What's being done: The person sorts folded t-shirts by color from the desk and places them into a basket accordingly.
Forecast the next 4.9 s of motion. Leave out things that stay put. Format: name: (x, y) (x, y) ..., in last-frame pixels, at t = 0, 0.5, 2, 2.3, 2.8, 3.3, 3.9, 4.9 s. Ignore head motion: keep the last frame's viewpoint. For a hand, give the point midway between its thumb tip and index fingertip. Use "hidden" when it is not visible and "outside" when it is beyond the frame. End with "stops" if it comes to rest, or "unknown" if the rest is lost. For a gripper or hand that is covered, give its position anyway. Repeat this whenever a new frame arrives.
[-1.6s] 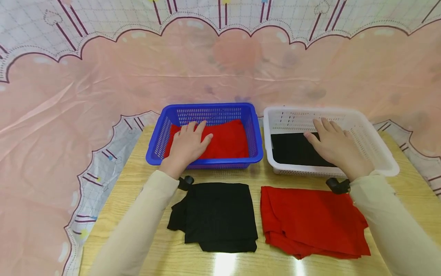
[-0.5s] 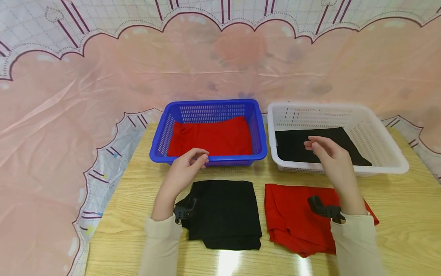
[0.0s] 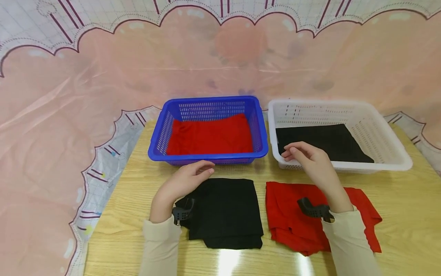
folded black t-shirt: (224, 212) (224, 212) (230, 212) (229, 213) (227, 213) (237, 202) stops
left hand: (210, 168) (200, 172) (213, 180) (215, 176) (207, 172) (198, 173) (204, 175) (211, 173)
right hand: (283, 150) (278, 152) (248, 180) (244, 191) (248, 187) (254, 171) stops

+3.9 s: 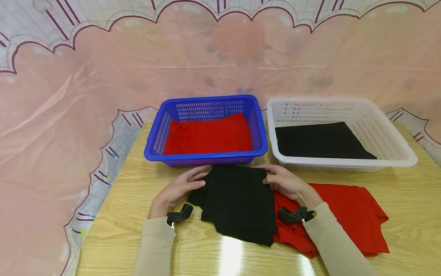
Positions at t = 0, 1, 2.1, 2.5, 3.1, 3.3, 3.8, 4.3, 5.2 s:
folded black t-shirt: (237, 203) (238, 204) (229, 198) (233, 196) (235, 190) (233, 179) (230, 152) (250, 144) (259, 135)
left hand: (202, 175) (209, 173) (204, 171) (203, 169) (200, 165) (189, 152) (178, 121) (206, 124) (216, 118)
right hand: (252, 175) (254, 173) (250, 193) (248, 188) (253, 178) (256, 168) (266, 145) (286, 137) (287, 142)

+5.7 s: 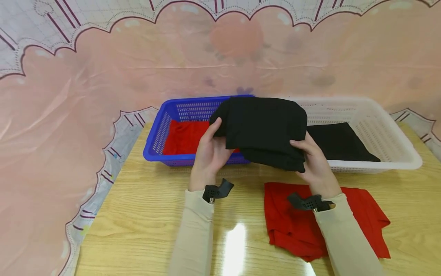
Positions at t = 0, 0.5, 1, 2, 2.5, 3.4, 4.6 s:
folded black t-shirt: (263, 131) (281, 129) (287, 130) (304, 127) (315, 126) (318, 130) (319, 131)
left hand: (221, 119) (244, 128) (252, 125) (263, 115) (275, 114) (289, 121) (287, 120)
right hand: (286, 130) (303, 124) (307, 121) (332, 121) (339, 121) (338, 126) (341, 128)

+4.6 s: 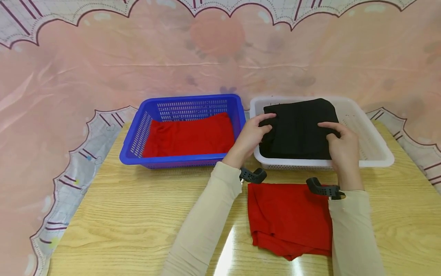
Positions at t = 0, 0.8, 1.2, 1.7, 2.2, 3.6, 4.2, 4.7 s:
folded black t-shirt: (300, 130) (301, 130) (300, 131) (299, 134) (300, 140) stops
left hand: (269, 119) (269, 117) (270, 117) (273, 119) (273, 119) (249, 159) (231, 179) (231, 185)
right hand: (322, 128) (325, 127) (323, 127) (325, 124) (330, 121) (334, 160) (340, 182) (344, 190)

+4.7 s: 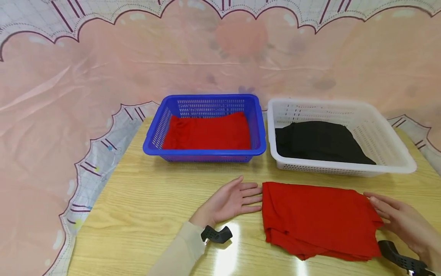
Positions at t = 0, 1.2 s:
folded red t-shirt: (320, 219) (292, 209)
right hand: (361, 196) (317, 191)

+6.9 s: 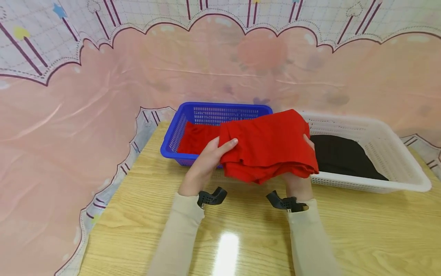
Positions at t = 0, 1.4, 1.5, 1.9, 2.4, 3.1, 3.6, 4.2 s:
folded red t-shirt: (268, 146) (228, 127) (226, 128) (224, 128) (222, 131) (222, 136) stops
left hand: (232, 139) (192, 116) (190, 117) (190, 118) (190, 118) (192, 120) stops

